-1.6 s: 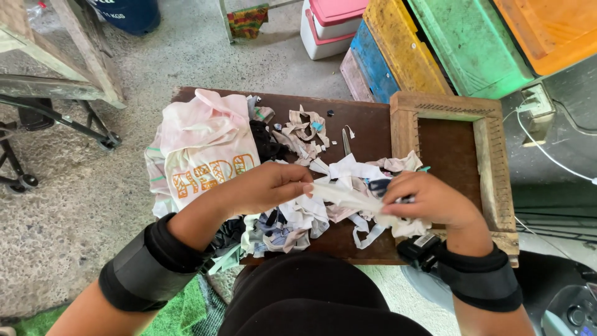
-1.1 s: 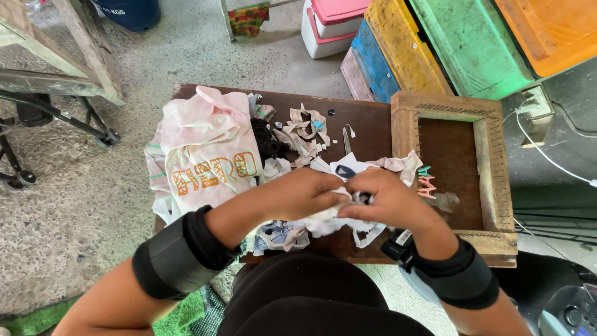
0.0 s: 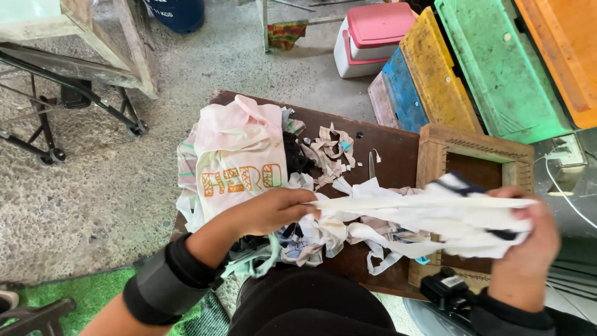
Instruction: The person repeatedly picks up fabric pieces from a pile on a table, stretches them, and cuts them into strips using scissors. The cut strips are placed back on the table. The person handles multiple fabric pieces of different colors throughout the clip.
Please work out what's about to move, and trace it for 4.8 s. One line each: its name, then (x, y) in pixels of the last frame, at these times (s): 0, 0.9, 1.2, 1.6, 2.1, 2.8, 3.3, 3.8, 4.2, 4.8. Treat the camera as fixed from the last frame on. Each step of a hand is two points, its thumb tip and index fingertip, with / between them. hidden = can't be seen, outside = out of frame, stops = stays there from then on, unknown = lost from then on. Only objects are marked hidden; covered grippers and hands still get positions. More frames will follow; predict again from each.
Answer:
bundle of white, grey and black fabric strips: (438, 217) (447, 220) (372, 222) (464, 219) (393, 217) (378, 225) (438, 195) (415, 211) (405, 206) (379, 212)
left hand: (314, 211)/(319, 216) (320, 217)/(321, 221) (369, 241)/(375, 233) (308, 216)/(314, 219) (345, 223)/(355, 213) (354, 233)/(369, 221) (300, 222)/(311, 225) (279, 211)/(282, 223) (279, 192)/(282, 203) (311, 210)/(320, 202)
right hand: (520, 212)/(503, 225) (548, 223)/(533, 232) (380, 248)/(374, 233) (574, 220)/(550, 228) (433, 209)/(421, 203) (391, 223)/(384, 211) (519, 163)/(510, 166) (484, 185)/(482, 178) (461, 191)/(464, 185) (407, 201)/(393, 191)

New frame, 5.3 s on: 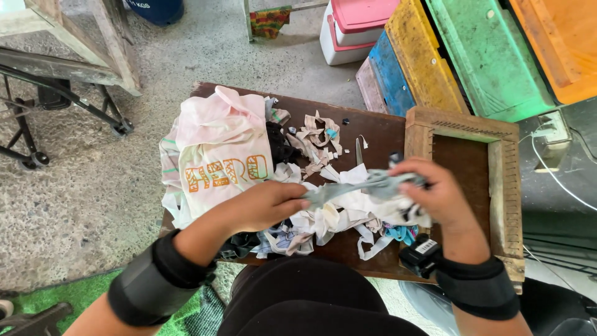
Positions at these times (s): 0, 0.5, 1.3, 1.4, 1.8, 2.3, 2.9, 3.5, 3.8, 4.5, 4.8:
bundle of white, grey and black fabric strips: (373, 196) (389, 191) (381, 194) (386, 189) (358, 207) (420, 209) (421, 211) (461, 205) (470, 205) (363, 216) (390, 210)
left hand: (307, 205)/(303, 206) (294, 199)/(303, 203) (323, 180)/(328, 189) (321, 178)/(326, 188) (349, 201)/(354, 195) (303, 206)/(306, 205) (305, 211)/(311, 205) (290, 236)/(297, 234) (298, 237)/(291, 248) (343, 228)/(358, 225) (289, 218)/(301, 206)
right hand: (405, 190)/(395, 173) (432, 175)/(428, 168) (411, 173)/(409, 175) (420, 169)/(422, 175) (354, 202)/(355, 199) (481, 195)/(483, 198) (467, 196)/(464, 184) (553, 195)/(535, 191) (576, 196)/(545, 188) (363, 246)/(351, 208) (429, 213)/(424, 206)

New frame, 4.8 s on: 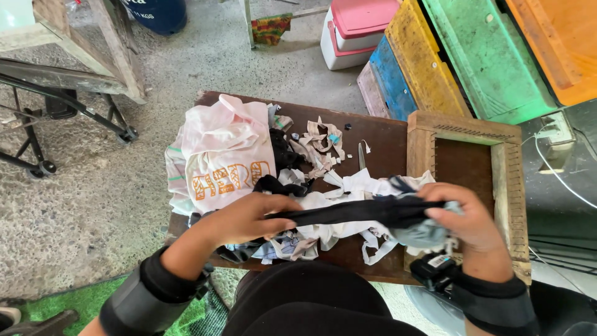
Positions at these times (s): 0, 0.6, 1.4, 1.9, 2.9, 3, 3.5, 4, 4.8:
bundle of white, grey and black fabric strips: (392, 215) (362, 227) (359, 225) (446, 203) (361, 215) (367, 200) (358, 217) (431, 206) (427, 216)
left hand: (292, 226)/(304, 214) (339, 241)/(340, 232) (345, 223)/(354, 213) (296, 218)/(301, 219) (345, 221)/(348, 215) (340, 217)/(341, 211) (359, 196)/(358, 194) (354, 194)/(352, 204) (300, 208)/(309, 206)
right hand: (432, 218)/(427, 210) (374, 248)/(360, 209) (361, 238)/(358, 222) (512, 191)/(515, 194) (353, 239)/(334, 204) (336, 236)/(307, 215) (359, 219)/(369, 210) (512, 183)/(496, 175) (487, 201)/(485, 190)

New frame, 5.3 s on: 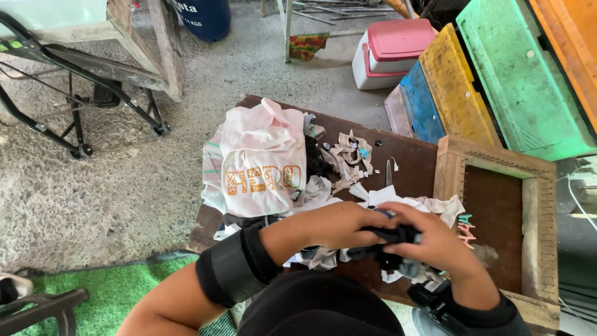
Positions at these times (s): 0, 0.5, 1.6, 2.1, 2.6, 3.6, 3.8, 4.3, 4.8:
bundle of white, grey and black fabric strips: (392, 238) (461, 213) (341, 200) (412, 195) (416, 207) (350, 194) (337, 189) (290, 192) (300, 199)
short white fabric strip: hidden hidden hidden hidden hidden hidden (354, 224) (356, 213) (368, 212)
beige fabric scrap: hidden hidden (399, 222) (399, 222) (399, 222) (399, 222) (399, 222) (399, 222) (368, 224)
left hand: (377, 243)/(391, 229) (313, 222)/(321, 224) (348, 215)/(355, 188) (380, 224)/(397, 165) (391, 222)/(430, 196) (342, 160)/(359, 166) (341, 192)/(346, 177) (299, 200)/(302, 175) (311, 203)/(322, 172)
right hand: (390, 252)/(380, 210) (502, 211)/(512, 212) (337, 238)/(330, 212) (523, 207)/(535, 182) (447, 220)/(450, 175) (359, 209)/(356, 173) (361, 202)/(366, 168) (354, 229)/(355, 210) (380, 239)/(378, 218)

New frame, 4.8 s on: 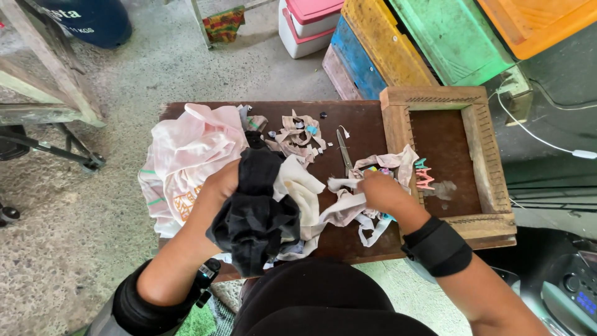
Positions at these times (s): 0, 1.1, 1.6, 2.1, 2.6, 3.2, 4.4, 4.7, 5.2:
bundle of white, grey and black fabric strips: (264, 210) (259, 207) (246, 217) (262, 216) (273, 213) (272, 226) (257, 217) (273, 216) (364, 184)
short white fabric strip: (343, 185) (383, 146) (340, 113) (294, 143) stops
beige fabric scrap: (343, 207) (345, 176) (336, 200) (330, 196) (382, 164) stops
left hand: (277, 210)/(279, 174) (268, 217)/(268, 170) (251, 226)/(254, 171) (277, 224)/(278, 183) (287, 227)/(285, 187) (280, 240)/(281, 197) (267, 226)/(269, 189) (283, 223)/(288, 193) (361, 198)/(363, 160)
right hand: (362, 206)/(355, 186) (448, 147)/(431, 135) (369, 135)/(360, 106) (361, 207)/(353, 204) (415, 183)/(415, 177) (332, 195)/(331, 193) (316, 181)/(309, 173) (319, 180)/(309, 170) (368, 198)/(368, 141)

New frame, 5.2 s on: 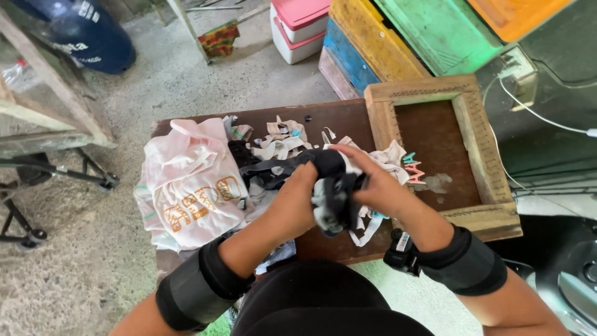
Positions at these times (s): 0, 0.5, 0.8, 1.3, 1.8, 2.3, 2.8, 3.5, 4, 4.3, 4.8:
bundle of white, grey and black fabric strips: (334, 189) (367, 156) (359, 173) (355, 173) (355, 178) (344, 180) (332, 180) (346, 171) (344, 165) (344, 166) (348, 169)
short white fabric strip: (277, 147) (277, 147) (277, 147) (277, 147) (277, 147) (277, 147) (264, 151) stops
left hand: (331, 204)/(328, 166) (325, 214)/(314, 210) (333, 220)/(324, 217) (293, 216)/(283, 218) (309, 254)/(306, 250) (319, 256)/(319, 251) (310, 260)/(314, 255) (295, 235)/(291, 233) (312, 227)/(319, 213) (307, 226)/(321, 215) (271, 236)/(277, 214)
right hand: (341, 202)/(334, 146) (391, 154)/(384, 133) (356, 206)/(339, 179) (431, 110)/(423, 101) unknown

